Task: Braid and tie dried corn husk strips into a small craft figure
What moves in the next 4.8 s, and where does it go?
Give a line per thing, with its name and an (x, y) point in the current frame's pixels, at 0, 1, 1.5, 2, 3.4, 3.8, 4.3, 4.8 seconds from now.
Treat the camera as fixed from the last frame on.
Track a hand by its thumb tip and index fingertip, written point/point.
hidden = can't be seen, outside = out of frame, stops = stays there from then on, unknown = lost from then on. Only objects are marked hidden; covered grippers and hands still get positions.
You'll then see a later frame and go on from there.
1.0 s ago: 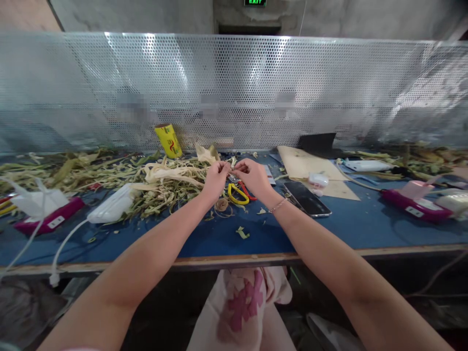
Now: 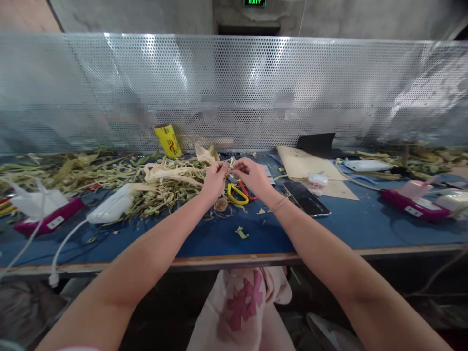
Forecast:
right hand: (233, 172)/(234, 169) (235, 170)/(234, 169) (233, 173)/(232, 171) (231, 174)/(232, 175) (241, 165)/(239, 166) (242, 164)/(241, 165) (238, 163)/(236, 165) (236, 162)/(236, 164)

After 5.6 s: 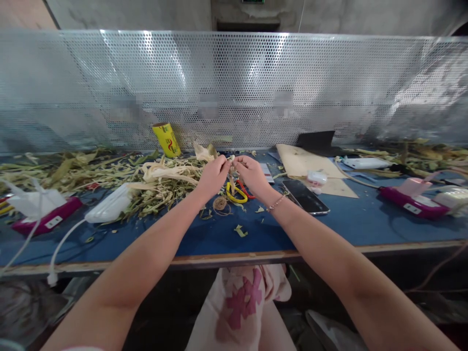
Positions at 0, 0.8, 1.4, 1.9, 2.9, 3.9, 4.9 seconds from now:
left hand: (232, 162)/(224, 171) (232, 160)/(224, 171) (230, 160)/(225, 169) (224, 159)/(223, 166) (231, 161)/(228, 166) (236, 168)/(235, 170) (233, 163)/(231, 168)

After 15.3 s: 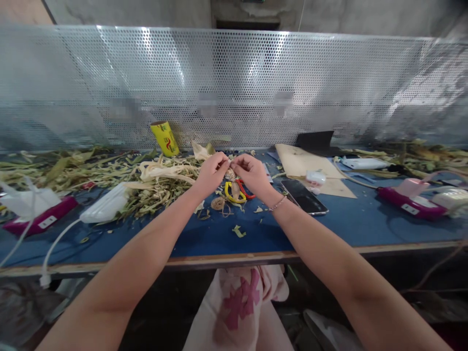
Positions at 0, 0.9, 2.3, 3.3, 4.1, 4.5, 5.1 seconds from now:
small corn husk figure: (232, 178) (231, 180) (233, 167) (232, 168) (232, 167) (230, 168) (228, 171)

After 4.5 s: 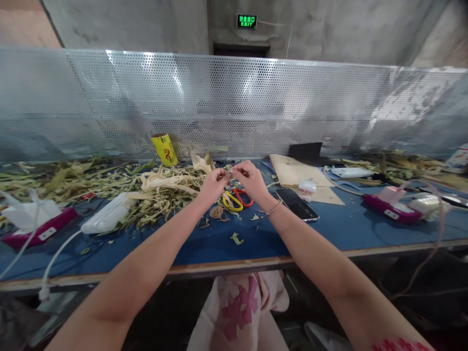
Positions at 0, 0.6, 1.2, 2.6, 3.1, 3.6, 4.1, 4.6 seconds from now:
right hand: (233, 172)/(232, 174) (230, 176)/(229, 178) (233, 179)/(234, 185) (233, 173)/(235, 178) stops

